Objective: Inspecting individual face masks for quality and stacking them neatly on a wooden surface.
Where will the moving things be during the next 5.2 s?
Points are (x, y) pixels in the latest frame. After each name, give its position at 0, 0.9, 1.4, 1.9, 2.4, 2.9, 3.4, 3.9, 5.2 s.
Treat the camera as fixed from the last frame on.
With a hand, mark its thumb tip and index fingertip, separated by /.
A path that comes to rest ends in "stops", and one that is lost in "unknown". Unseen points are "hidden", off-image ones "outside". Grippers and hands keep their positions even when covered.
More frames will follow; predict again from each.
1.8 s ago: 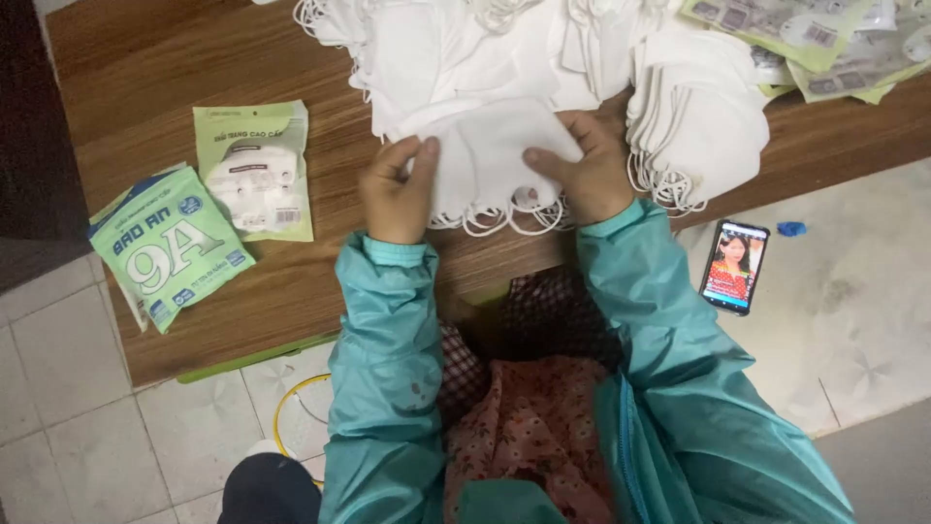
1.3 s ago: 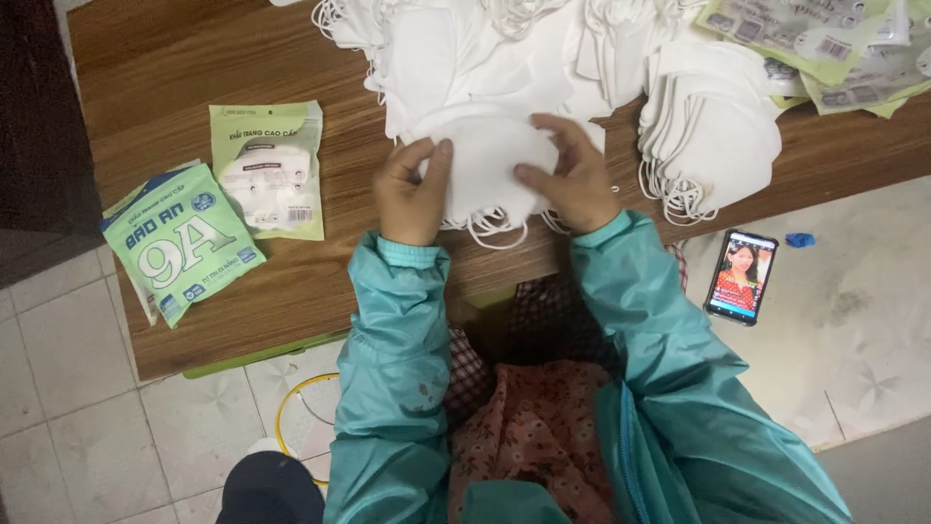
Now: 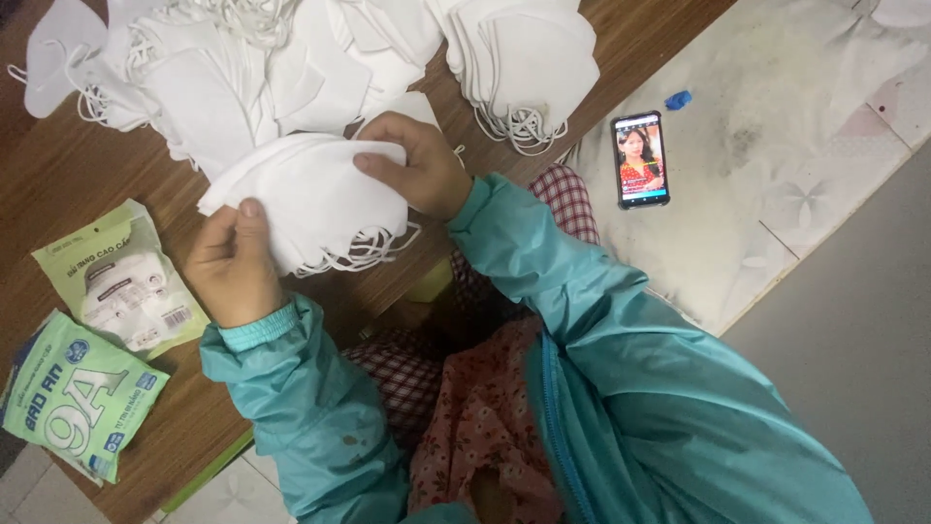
stack of white folded face masks: (313, 196) (279, 197) (282, 199) (285, 205) (300, 208) (273, 206) (270, 221) (252, 264) (324, 247)
white folded face mask: (410, 114) (379, 153) (375, 153) (330, 194) (307, 209) hidden hidden hidden hidden
white folded face mask: hidden hidden hidden hidden (388, 183) (393, 152) (388, 155) (375, 140) (427, 38)
left hand: (252, 202)/(249, 199) (223, 209)/(214, 209) (228, 206)/(217, 210) (241, 207)/(231, 207) (269, 205)/(252, 205) (229, 216)/(216, 215) (230, 227)/(215, 227) (213, 266)/(200, 266) (279, 246)/(258, 231)
right hand: (357, 157)/(355, 145) (382, 163)/(378, 96) (387, 151)/(391, 124) (354, 185)/(343, 140) (334, 169)/(331, 131) (401, 148)/(396, 93) (403, 141)/(399, 123) (397, 134)/(397, 131) (479, 80)/(473, 65)

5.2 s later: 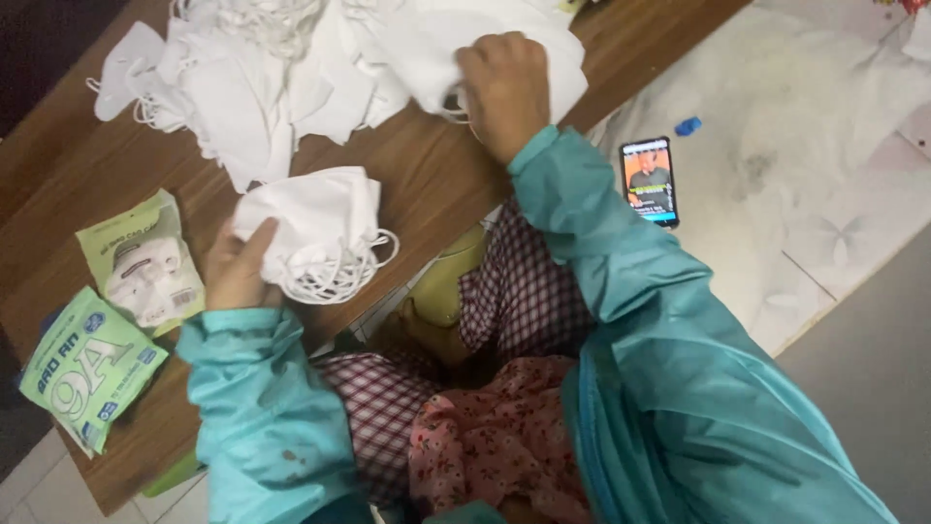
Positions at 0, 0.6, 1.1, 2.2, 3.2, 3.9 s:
stack of white folded face masks: (317, 226) (347, 212) (352, 185) (364, 196) stops
white folded face mask: (436, 55) (470, 64) stops
left hand: (274, 217)/(258, 204) (265, 168)/(266, 148) (258, 159)/(310, 131) (346, 184)/(325, 148) (329, 163)/(306, 175) (332, 155)/(332, 177)
right hand: (464, 75)/(459, 61) (378, 210)/(386, 176) (374, 211)/(383, 181) (388, 198)/(389, 151) (404, 169)/(397, 145) (387, 197)/(385, 131)

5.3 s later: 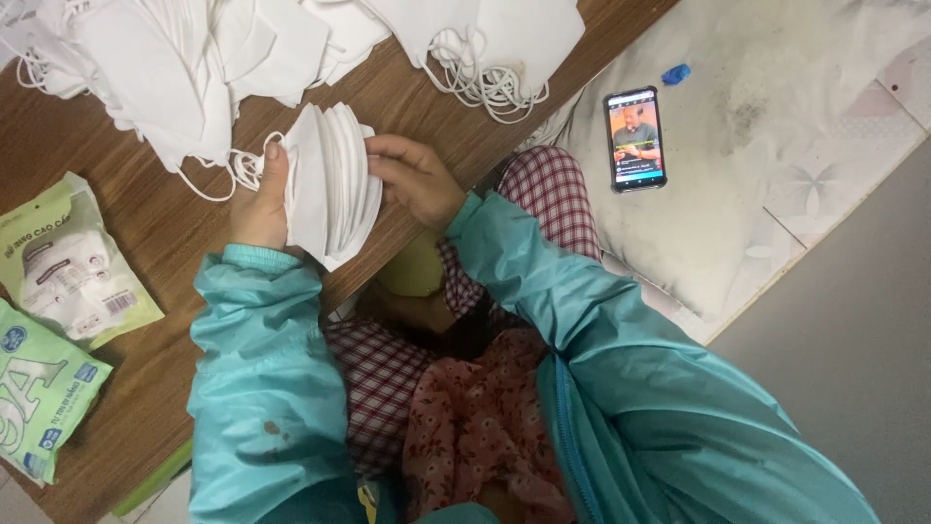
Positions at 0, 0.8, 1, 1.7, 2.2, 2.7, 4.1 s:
left hand: (282, 137)/(280, 146) (278, 146)/(299, 168) (282, 146)/(298, 169) (283, 149)/(301, 166) (285, 148)/(303, 162) (279, 149)/(309, 174) (289, 151)/(313, 182)
right hand: (370, 163)/(354, 144) (365, 168)/(359, 110) (376, 157)/(356, 140) (361, 167)/(356, 105) (385, 140)/(350, 147) (373, 161)/(358, 136) (360, 175)/(351, 127)

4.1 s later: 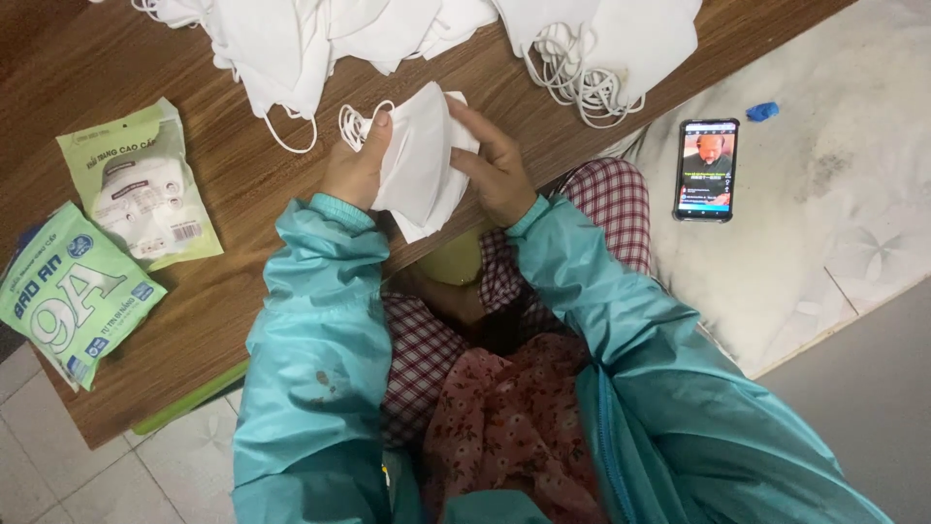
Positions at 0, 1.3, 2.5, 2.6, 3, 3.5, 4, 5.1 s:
stack of white folded face masks: (422, 160) (421, 159) (434, 132) (463, 75) (423, 104) (423, 117) stops
left hand: (386, 114)/(397, 149) (390, 117)/(390, 141) (333, 80)/(367, 65) (318, 92)/(340, 83) (321, 107)/(385, 88) (428, 164)/(405, 106) (428, 174)/(405, 117) (426, 143)/(410, 123)
right hand: (448, 150)/(450, 102) (454, 142)/(441, 119) (456, 127)/(465, 68) (464, 109)/(467, 60) (446, 106)/(502, 42) (449, 148)/(466, 83) (451, 159)/(479, 75) (453, 155)/(470, 76)

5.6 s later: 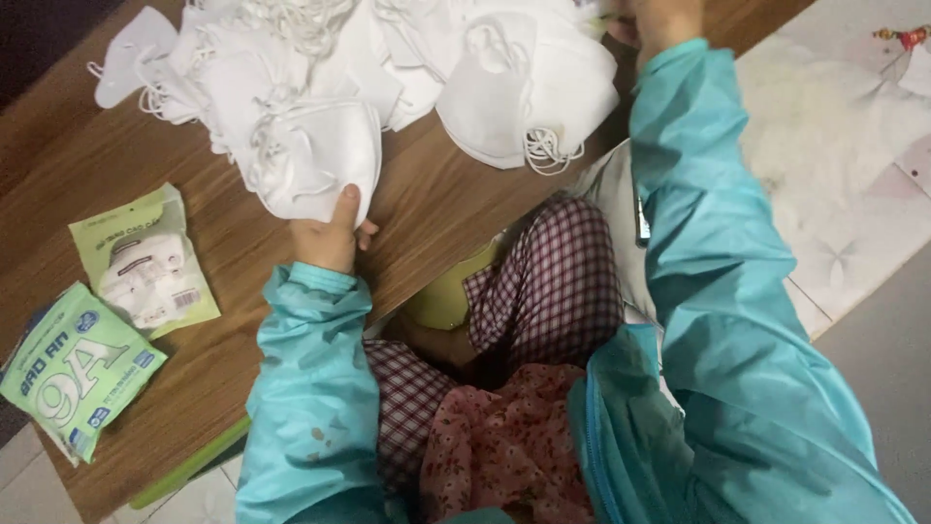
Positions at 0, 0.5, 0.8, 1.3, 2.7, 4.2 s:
stack of white folded face masks: (320, 157) (200, 179) (24, 270) (318, 171) (461, 170) (360, 217)
light green plastic mask pouch: hidden hidden (344, 112) (235, 229) (298, 201) (280, 250)
left hand: (353, 187)/(359, 210) (276, 192)/(289, 207) (142, 236)/(236, 232) (380, 198)/(364, 197) (296, 266)/(322, 229) (348, 208)/(346, 190)
right hand: outside outside (318, 269)/(308, 225) (391, 230)/(368, 216) (456, 181)/(461, 155) (387, 210)/(374, 187)

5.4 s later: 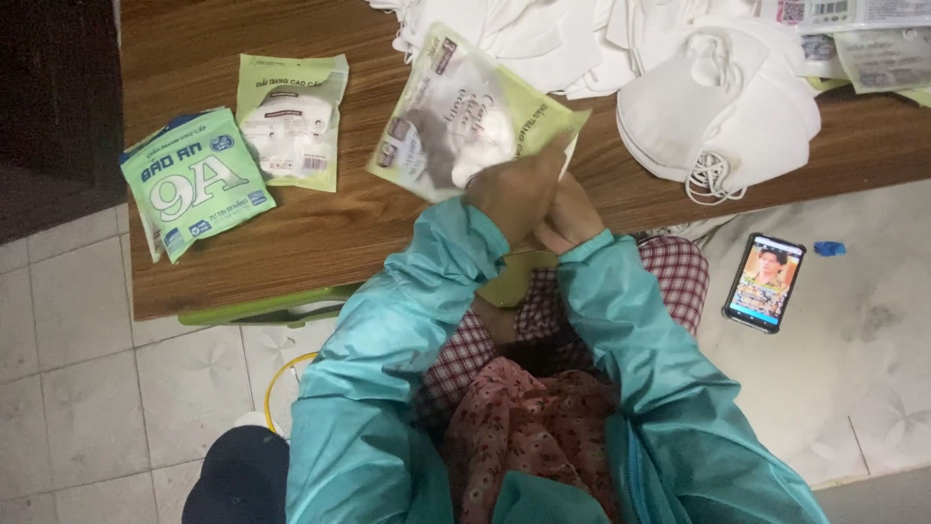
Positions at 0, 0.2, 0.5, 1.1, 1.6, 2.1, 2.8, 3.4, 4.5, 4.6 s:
stack of white folded face masks: (487, 148) (474, 152) (508, 163) (361, 165) (234, 166) (254, 156) stops
white folded face mask: (666, 119) (666, 119) (666, 119) (666, 119) (666, 119) (666, 119) (671, 116) (655, 117) (533, 127) (538, 128)
light green plastic mask pouch: (473, 124) (468, 137) (513, 163) (397, 153) (240, 159) (256, 147) stops
left hand: (559, 175)/(559, 132) (548, 178)/(546, 130) (610, 244)/(622, 193) (343, 171)/(321, 138) (335, 190)/(301, 127) (602, 177)/(614, 125) (555, 177)/(555, 139) (568, 173)/(556, 135) (515, 107)/(523, 98) (515, 103)/(524, 94)
right hand: (525, 181)/(524, 160) (537, 182)/(535, 161) (544, 195)/(540, 174) (520, 174)/(512, 157) (560, 189)/(555, 179) (694, 136)/(710, 109) (667, 164)/(667, 145) (615, 173)/(622, 147) (643, 170)/(644, 150) (643, 170)/(643, 154)

